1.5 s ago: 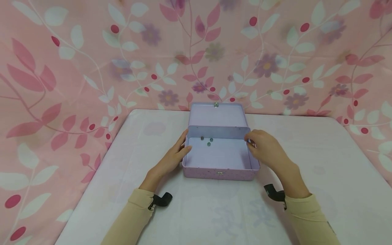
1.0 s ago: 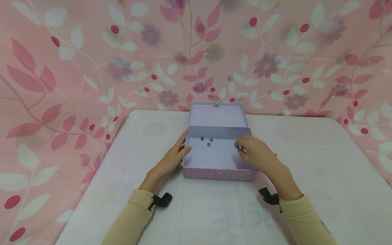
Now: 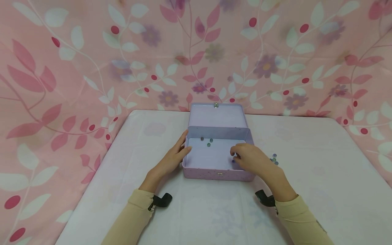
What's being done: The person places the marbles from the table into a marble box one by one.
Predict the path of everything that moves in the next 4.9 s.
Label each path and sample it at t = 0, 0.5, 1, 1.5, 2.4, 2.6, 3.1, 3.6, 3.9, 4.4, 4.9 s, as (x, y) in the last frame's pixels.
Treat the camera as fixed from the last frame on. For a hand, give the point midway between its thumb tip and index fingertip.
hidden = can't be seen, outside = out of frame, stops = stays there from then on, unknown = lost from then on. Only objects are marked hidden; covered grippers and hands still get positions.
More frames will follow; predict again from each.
blue marble: (274, 155) (274, 155) hidden hidden hidden hidden hidden hidden hidden (272, 145) (266, 142)
right hand: (232, 158) (233, 157) (238, 151) (248, 144) (271, 155) (274, 156) (272, 158) (274, 156) (273, 155) (267, 148) (262, 145)

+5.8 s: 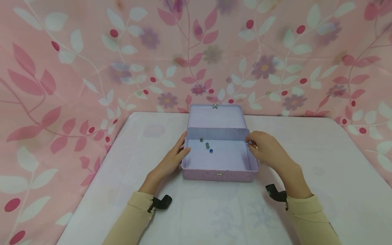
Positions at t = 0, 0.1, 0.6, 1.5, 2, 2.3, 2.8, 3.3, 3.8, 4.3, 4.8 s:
blue marble: (250, 142) (247, 144) (238, 151) (215, 149) stops
right hand: (248, 145) (245, 146) (235, 154) (232, 159) (232, 158) (233, 157) (237, 152) (240, 149) (246, 145) (250, 144) (259, 144)

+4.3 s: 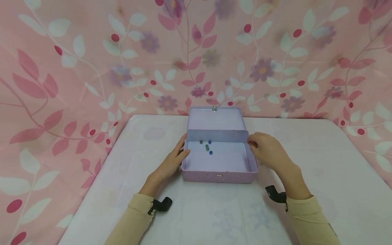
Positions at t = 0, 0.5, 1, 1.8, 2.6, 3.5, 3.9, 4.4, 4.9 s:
blue marble: (264, 151) (264, 151) (264, 151) (264, 152) (265, 151) (270, 149) (269, 144) (262, 137) (247, 141)
right hand: (249, 145) (258, 145) (268, 148) (264, 153) (264, 150) (269, 151) (267, 145) (260, 138) (245, 143)

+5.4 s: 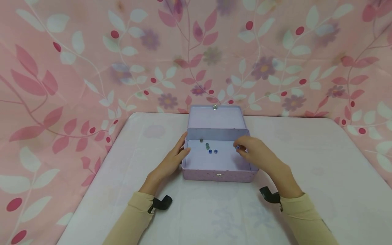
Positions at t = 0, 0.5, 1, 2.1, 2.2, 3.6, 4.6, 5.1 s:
blue marble: (238, 147) (235, 153) (235, 157) (210, 138) stops
gray-green marble: (276, 161) (276, 161) (276, 161) (276, 161) (276, 161) (276, 161) (273, 150) (272, 145)
right hand: (236, 150) (231, 156) (234, 160) (245, 144) (248, 142) (273, 154) (274, 157) (269, 148)

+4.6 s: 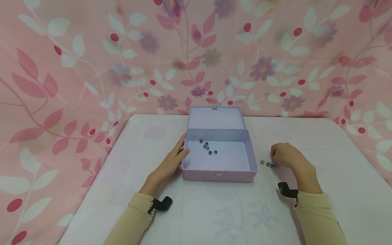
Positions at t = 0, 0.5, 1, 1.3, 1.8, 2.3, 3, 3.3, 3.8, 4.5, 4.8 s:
gray-green marble: (273, 153) (272, 147) (262, 142) (256, 143) (251, 145) (238, 151) (234, 158) (234, 159) (234, 160) (213, 144) (213, 144)
right hand: (274, 159) (269, 150) (261, 146) (255, 146) (249, 148) (238, 154) (234, 163) (234, 163) (233, 162) (235, 156) (240, 152)

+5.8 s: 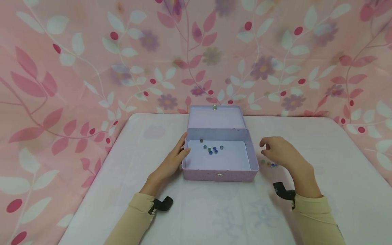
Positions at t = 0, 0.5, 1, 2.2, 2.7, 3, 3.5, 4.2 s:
teal marble: (276, 165) (276, 165) (277, 164) (273, 146) (266, 141) (259, 140) (249, 146) (237, 156)
right hand: (261, 150) (269, 155) (278, 163) (270, 149) (264, 143) (256, 143) (245, 149) (236, 159)

